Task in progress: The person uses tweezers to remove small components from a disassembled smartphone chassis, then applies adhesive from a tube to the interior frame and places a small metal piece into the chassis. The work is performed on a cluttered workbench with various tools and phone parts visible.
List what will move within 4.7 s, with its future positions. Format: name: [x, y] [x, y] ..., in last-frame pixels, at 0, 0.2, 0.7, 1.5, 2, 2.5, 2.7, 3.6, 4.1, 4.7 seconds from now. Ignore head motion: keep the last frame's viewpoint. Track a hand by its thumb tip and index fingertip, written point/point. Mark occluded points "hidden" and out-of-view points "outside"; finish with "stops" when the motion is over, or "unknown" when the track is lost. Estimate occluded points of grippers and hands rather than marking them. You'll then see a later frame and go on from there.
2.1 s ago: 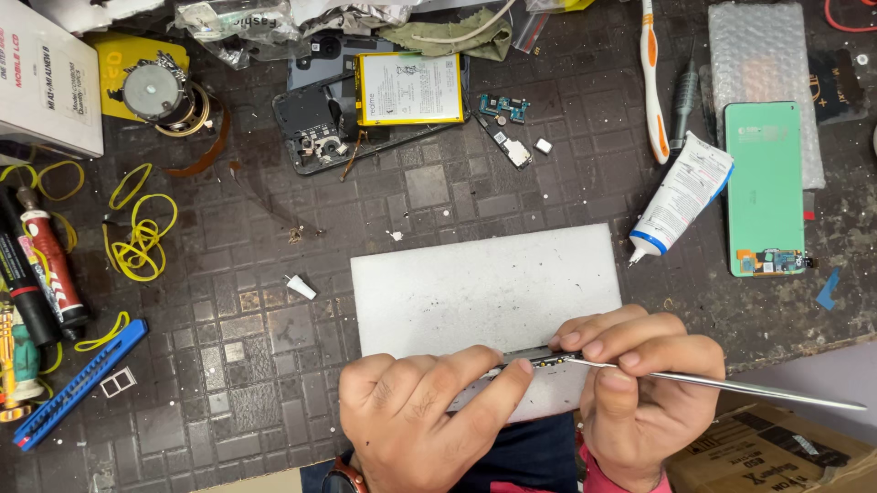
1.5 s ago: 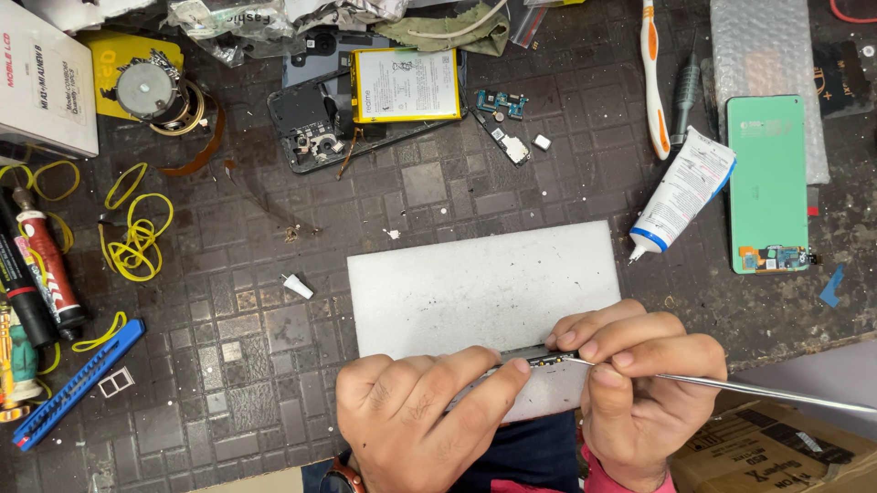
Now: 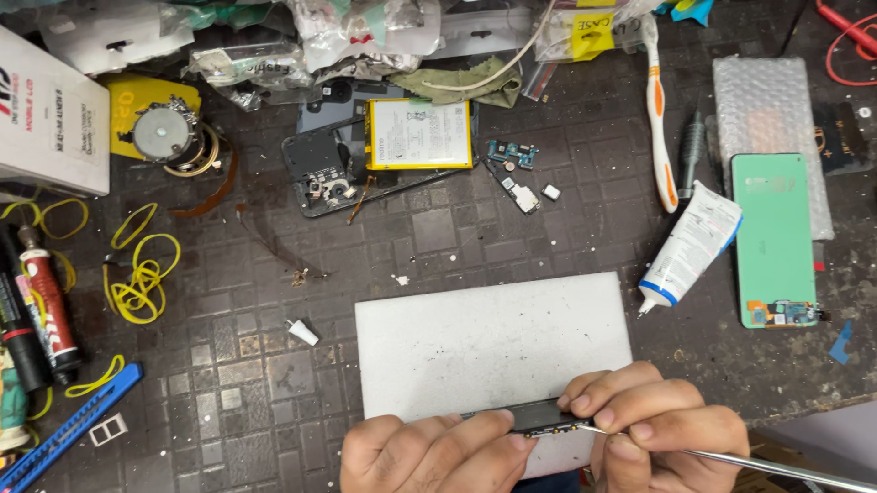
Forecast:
metal tweezers: [726, 459] [724, 457] [746, 455] [735, 449] [731, 445] [714, 464] [713, 463] [732, 455] [784, 417] [769, 405]
smartphone chassis: [521, 418] [523, 418] [525, 415] [505, 414] [526, 406] [526, 403] [525, 403] [526, 411] [519, 409] [485, 419]
left hand: [527, 441]/[510, 444] [522, 433]/[526, 431] [525, 443]/[535, 435] [520, 414]/[519, 413] [514, 412]/[512, 396] [517, 411]/[514, 393] [517, 410]/[514, 395] [514, 416]/[513, 399] [504, 407]/[497, 396] [475, 386]/[470, 373]
right hand: [623, 428]/[648, 427] [629, 430]/[657, 425] [627, 423]/[649, 427] [617, 403]/[640, 411] [617, 408]/[641, 409] [586, 404]/[619, 405] [586, 402]/[620, 403] [629, 418]/[648, 411] [717, 395]/[713, 398] [691, 375]/[699, 378]

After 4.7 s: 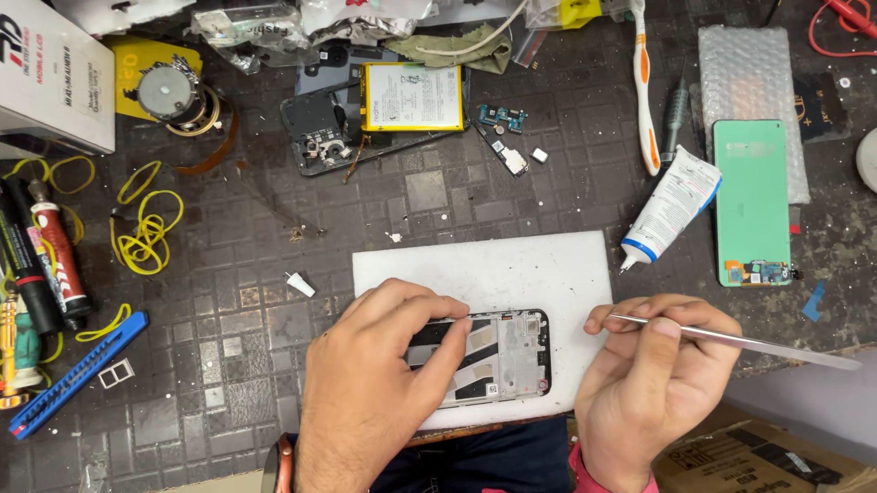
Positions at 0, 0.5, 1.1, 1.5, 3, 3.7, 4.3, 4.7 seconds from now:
metal tweezers: [732, 340] [617, 318] [604, 314] [601, 320] stops
left hand: [460, 326]/[456, 315] [460, 319]/[452, 308] [460, 318]/[451, 308] [461, 317]/[453, 307] [445, 329]/[450, 312] stops
right hand: [663, 316]/[670, 320] [540, 315]/[543, 307] [530, 310]/[536, 305] [526, 310]/[531, 305] stops

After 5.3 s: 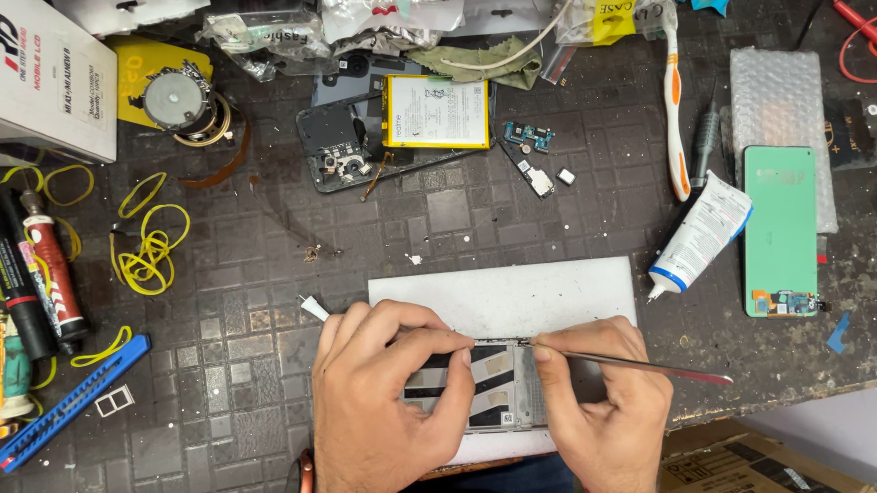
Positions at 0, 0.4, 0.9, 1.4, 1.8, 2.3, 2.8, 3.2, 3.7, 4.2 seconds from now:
metal tweezers: [628, 363] [731, 371] [695, 355] [636, 341] [631, 339] [629, 344] [681, 361] [752, 383] [744, 386] [733, 389]
smartphone chassis: [480, 386] [479, 384] [481, 384] [500, 387] [500, 386] [501, 387] [497, 388] stops
left hand: [457, 359]/[461, 346] [460, 356]/[462, 346] [470, 356]/[468, 337] [498, 369]/[514, 336] [499, 367]/[514, 336] [499, 367]/[511, 335] [497, 367]/[502, 335] [496, 364]/[502, 334] [495, 364]/[501, 338] [493, 365]/[495, 341]
right hand: [541, 345]/[547, 340] [625, 343]/[634, 345] [611, 335]/[607, 324] [564, 328]/[560, 324] [559, 329]/[556, 325] [559, 329]/[555, 331] [613, 346]/[592, 353] [749, 389]/[664, 390] [738, 392]/[657, 395] [725, 394]/[645, 397]

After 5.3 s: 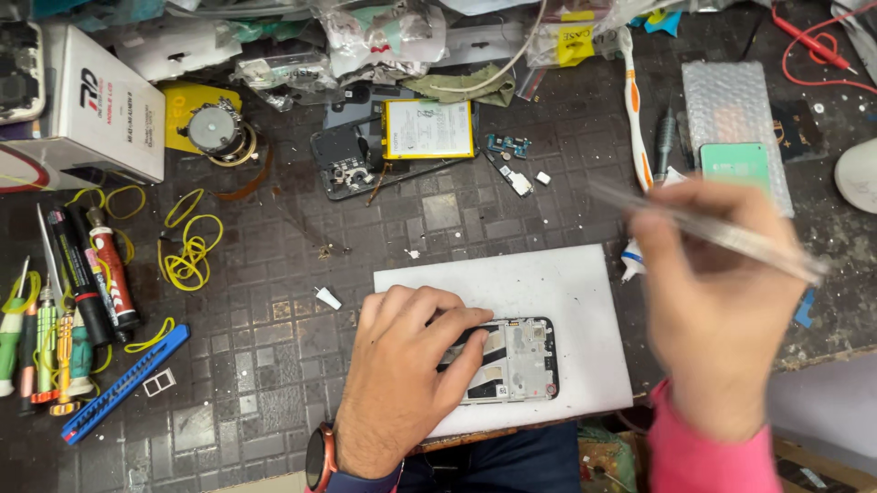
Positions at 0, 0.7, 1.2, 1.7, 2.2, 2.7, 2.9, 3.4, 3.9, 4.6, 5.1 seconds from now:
metal tweezers: [707, 229] [633, 52] [618, 54] [613, 60] [610, 63] [609, 73] [611, 82] [599, 270] [589, 298] [590, 310] [584, 381]
tiny metal component with gold contacts: hidden hidden [534, 97] [532, 110] [532, 116] [539, 115] [545, 126] hidden hidden hidden [481, 324]
left hand: [483, 340]/[484, 318] [481, 334]/[481, 313] [479, 334]/[482, 311] [481, 332]/[482, 312] [479, 332]/[480, 311] [477, 333]/[478, 312] [476, 333]/[477, 312] [498, 356]/[478, 309] [486, 340]/[483, 331] [482, 346]/[479, 338] [469, 339]/[462, 342]
right hand: [641, 218]/[660, 198] [612, 47]/[606, 52] [604, 52]/[597, 53] [597, 55]/[593, 61] [598, 57]/[593, 67] [616, 49]/[608, 65] [638, 53]/[623, 72] [586, 273]/[579, 271] [578, 299]/[576, 297] [577, 310]/[577, 309] [554, 367]/[564, 356]

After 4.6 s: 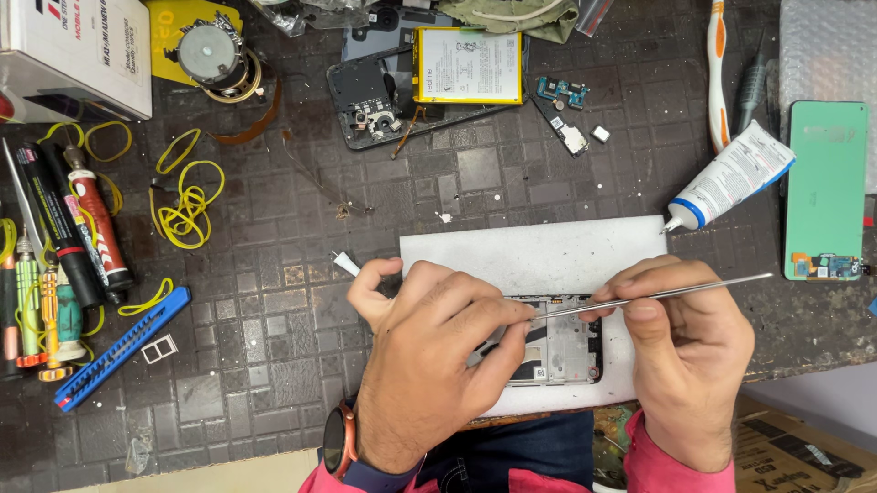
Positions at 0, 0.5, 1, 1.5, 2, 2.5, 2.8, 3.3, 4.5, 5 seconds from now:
metal tweezers: [650, 296] [644, 380] [629, 390] [629, 393] [632, 393] [637, 392] [703, 363] [738, 355] [717, 363] [725, 351]
tiny metal component with gold contacts: hidden [520, 304] [511, 312] [513, 313] [513, 314] [518, 315] [558, 303] [613, 333] [599, 326] [597, 320]
left hand: [521, 331]/[520, 323] [507, 321]/[499, 326] [508, 326]/[500, 327] [507, 326]/[500, 325] [505, 327]/[504, 323] [507, 329]/[506, 325] [508, 329]/[510, 317] stops
right hand: [635, 295]/[631, 292] [609, 362]/[618, 348] [587, 370]/[593, 360] [589, 376]/[596, 360] [594, 366]/[597, 360] [593, 368]/[606, 354] [663, 353]/[677, 330] [699, 356]/[704, 331] [683, 353]/[683, 332] [692, 347]/[691, 322]

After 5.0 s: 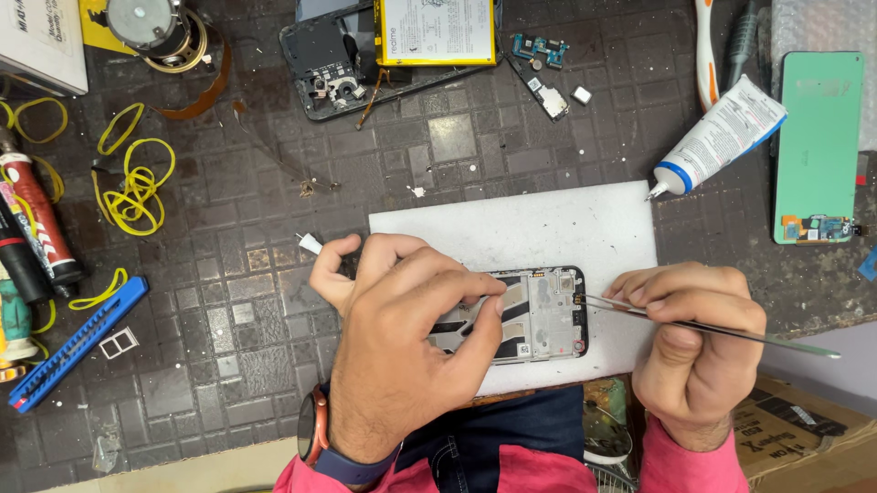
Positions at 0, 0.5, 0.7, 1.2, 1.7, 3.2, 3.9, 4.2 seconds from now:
metal tweezers: [710, 327] [702, 342] [708, 334] [728, 294] [734, 296] [709, 293] [718, 321] [711, 330]
left hand: [493, 305]/[491, 301] [497, 307]/[491, 302] [496, 306]/[491, 302] [496, 309]/[491, 303] [496, 307]/[489, 303] [553, 370]/[561, 309] stops
right hand: [675, 325]/[676, 298] [667, 331]/[668, 308] [670, 330]/[675, 304] [684, 302]/[694, 281] [705, 300]/[711, 284] [668, 290]/[673, 280] [661, 310]/[673, 295] [654, 317]/[670, 295]

